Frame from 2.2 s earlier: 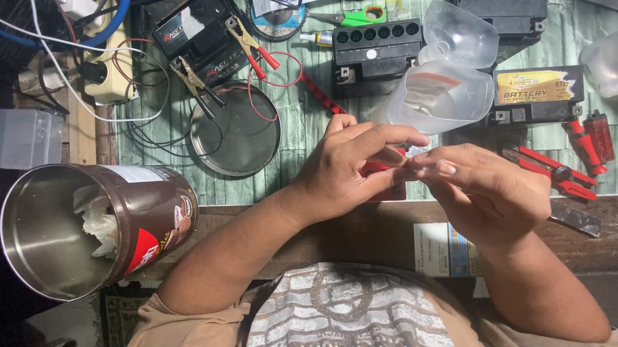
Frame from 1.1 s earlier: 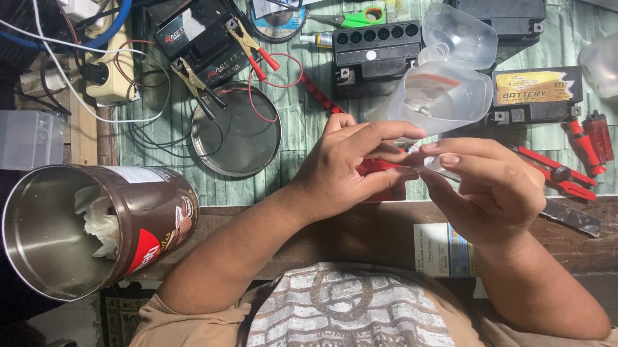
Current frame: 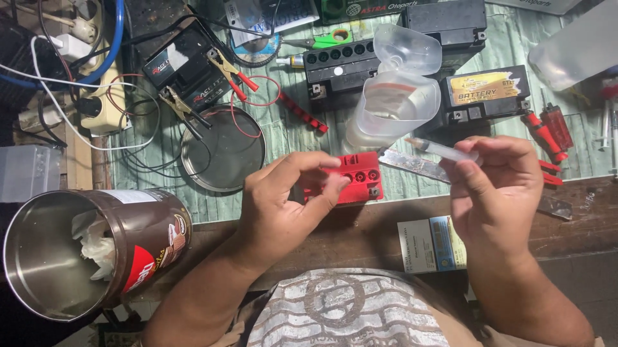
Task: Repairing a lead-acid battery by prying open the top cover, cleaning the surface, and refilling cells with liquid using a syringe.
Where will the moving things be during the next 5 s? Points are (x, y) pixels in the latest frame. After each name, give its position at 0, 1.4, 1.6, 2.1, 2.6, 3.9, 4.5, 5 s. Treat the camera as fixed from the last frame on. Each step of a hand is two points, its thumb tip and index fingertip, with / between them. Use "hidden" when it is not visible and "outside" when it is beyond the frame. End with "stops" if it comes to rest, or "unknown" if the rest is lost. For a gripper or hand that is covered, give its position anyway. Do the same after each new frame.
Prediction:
clear plastic syringe: (444, 150) (323, 191) (325, 186) (360, 223) (381, 216) hidden (387, 225) (390, 220)
white tissue: hidden hidden hidden (556, 187) (400, 212) (384, 199) (378, 203) (377, 212)
left hand: (342, 178)/(334, 164) (319, 189)/(334, 197) (322, 189)/(336, 194) (363, 234)/(364, 226) (377, 233)/(386, 226) (381, 231)/(377, 226) (389, 237)/(380, 235) (384, 233)/(369, 243)

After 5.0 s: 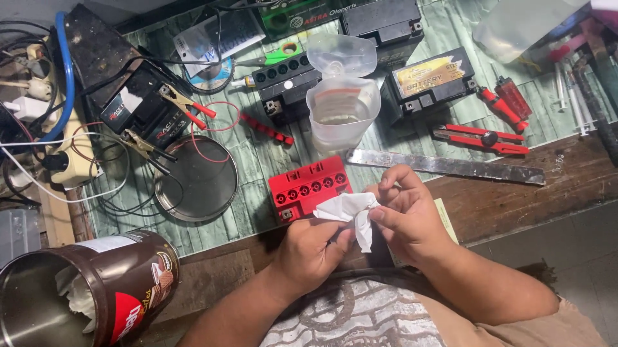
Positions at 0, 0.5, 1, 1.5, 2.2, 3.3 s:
clear plastic syringe: (354, 220) (355, 215) (385, 217) (436, 225) (555, 114) hidden
white tissue: (351, 212) (396, 163) (352, 186) (376, 217) (394, 240) (66, 318)
flat metal ruler: (445, 167) (445, 167) (445, 167) (445, 167) (445, 167) (431, 164)
left hand: (350, 233)/(341, 245) (358, 231)/(365, 220) (384, 229)/(384, 204) (426, 240)/(390, 239) (400, 245)/(371, 247) (318, 244)/(303, 229)
right hand: (374, 213)/(388, 190) (433, 173)/(445, 165) (393, 232)/(396, 216) (442, 233)/(425, 229) (555, 122)/(573, 113) (457, 174)/(454, 156)

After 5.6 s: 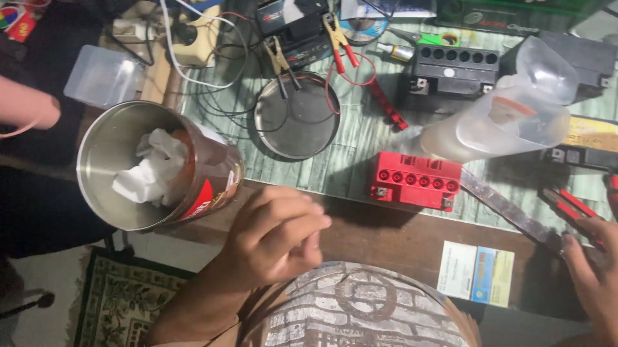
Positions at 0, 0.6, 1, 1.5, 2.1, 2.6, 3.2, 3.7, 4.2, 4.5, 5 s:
red-topped battery: (417, 180) (418, 180) (412, 180) (395, 179) (396, 181) (402, 189) (403, 191) (403, 192) stops
flat metal ruler: (526, 224) (530, 219) (516, 219) (522, 251) (505, 246) (518, 250) (521, 256) (519, 257) stops
left hand: (317, 235)/(323, 219) (403, 205)/(406, 144) (410, 215)/(406, 152) (397, 206)/(389, 157) (396, 199)/(389, 162) (405, 219)/(396, 161) (405, 221)/(397, 164) stops
right hand: (569, 240)/(577, 223) (521, 230)/(534, 203) (519, 238)/(516, 222) (510, 267)/(504, 233) (476, 257)/(466, 223) (479, 264)/(459, 216) (475, 265)/(457, 218) (477, 269)/(457, 222) (475, 270)/(458, 223) stops

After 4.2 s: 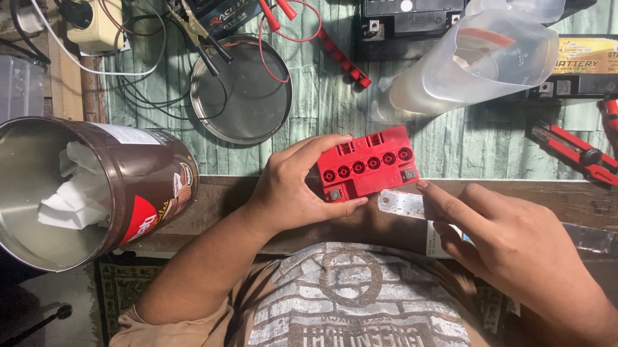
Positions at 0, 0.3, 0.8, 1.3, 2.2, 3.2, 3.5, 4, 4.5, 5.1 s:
red-topped battery: (366, 165) (366, 166) (367, 168) (368, 175) (369, 173) (370, 174) (370, 174) (378, 182) stops
flat metal ruler: (494, 221) (494, 222) (494, 225) (424, 220) (400, 212) (407, 219) (421, 194) (419, 192) (413, 196) (410, 185)
left hand: (366, 203)/(348, 138) (367, 204)/(349, 138) (366, 204)/(348, 140) (368, 208)/(357, 143) (386, 223)/(359, 143) (384, 226)/(360, 142) (376, 199)/(360, 141) (372, 211)/(357, 150) stops
right hand: (453, 235)/(429, 189) (452, 237)/(427, 191) (451, 237)/(427, 193) (423, 231)/(409, 228) (397, 213)/(412, 232) (413, 226)/(436, 228) (428, 211)/(442, 210) (425, 211)/(438, 202) (425, 217)/(450, 216) (416, 202)/(427, 203)

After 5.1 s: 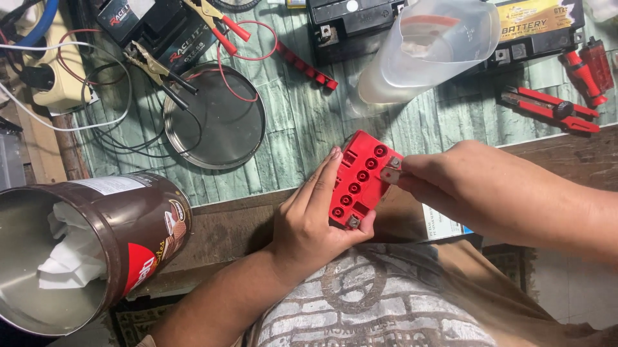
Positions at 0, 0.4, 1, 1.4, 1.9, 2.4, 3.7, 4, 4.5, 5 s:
flat metal ruler: (396, 173) (402, 174) (378, 181) (403, 204) (477, 196) (484, 173) (502, 188) (498, 171) (549, 141) (526, 144)
left hand: (366, 207)/(335, 155) (368, 206)/(336, 155) (374, 210)/(336, 155) (373, 212)/(335, 155) (363, 208)/(339, 154) (364, 207)/(339, 154) (363, 206)/(340, 152) (369, 207)/(346, 150) stops
right hand: (405, 189)/(416, 187) (402, 182)/(433, 205) (398, 197)/(406, 179) (423, 214)/(427, 202) (426, 222)/(429, 201) (445, 208)/(418, 194) (427, 188)/(416, 189) (417, 187)/(423, 170) (469, 161)/(475, 128) (549, 124)/(556, 98)

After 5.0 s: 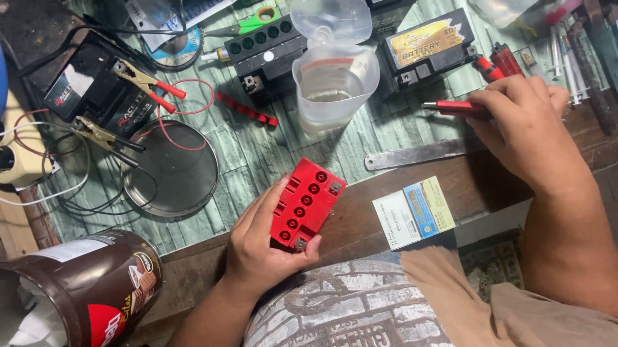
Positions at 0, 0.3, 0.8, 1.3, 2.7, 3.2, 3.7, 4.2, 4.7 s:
red-topped battery: (305, 204) (303, 205) (280, 212) (278, 223) (283, 219) (282, 218) (283, 213) (284, 211) (279, 204)
red utility knife: (468, 109) (422, 168) (295, 219) (277, 206) (276, 205) (285, 208) (286, 209) (290, 219) (288, 217)
left hand: (316, 234)/(282, 181) (314, 234)/(280, 181) (284, 250)/(275, 198) (272, 230)/(267, 197) (277, 226)/(275, 207) (282, 229)/(279, 204) (284, 229)/(280, 210) (286, 239)/(279, 214) (286, 239)/(283, 220)
right hand: (473, 126)/(472, 103) (424, 190)/(420, 157) (304, 242)/(320, 211) (296, 218)/(299, 189) (302, 210)/(281, 195) (297, 222)/(294, 198) (293, 229)/(278, 195) (288, 234)/(266, 205) (287, 233)/(272, 206)

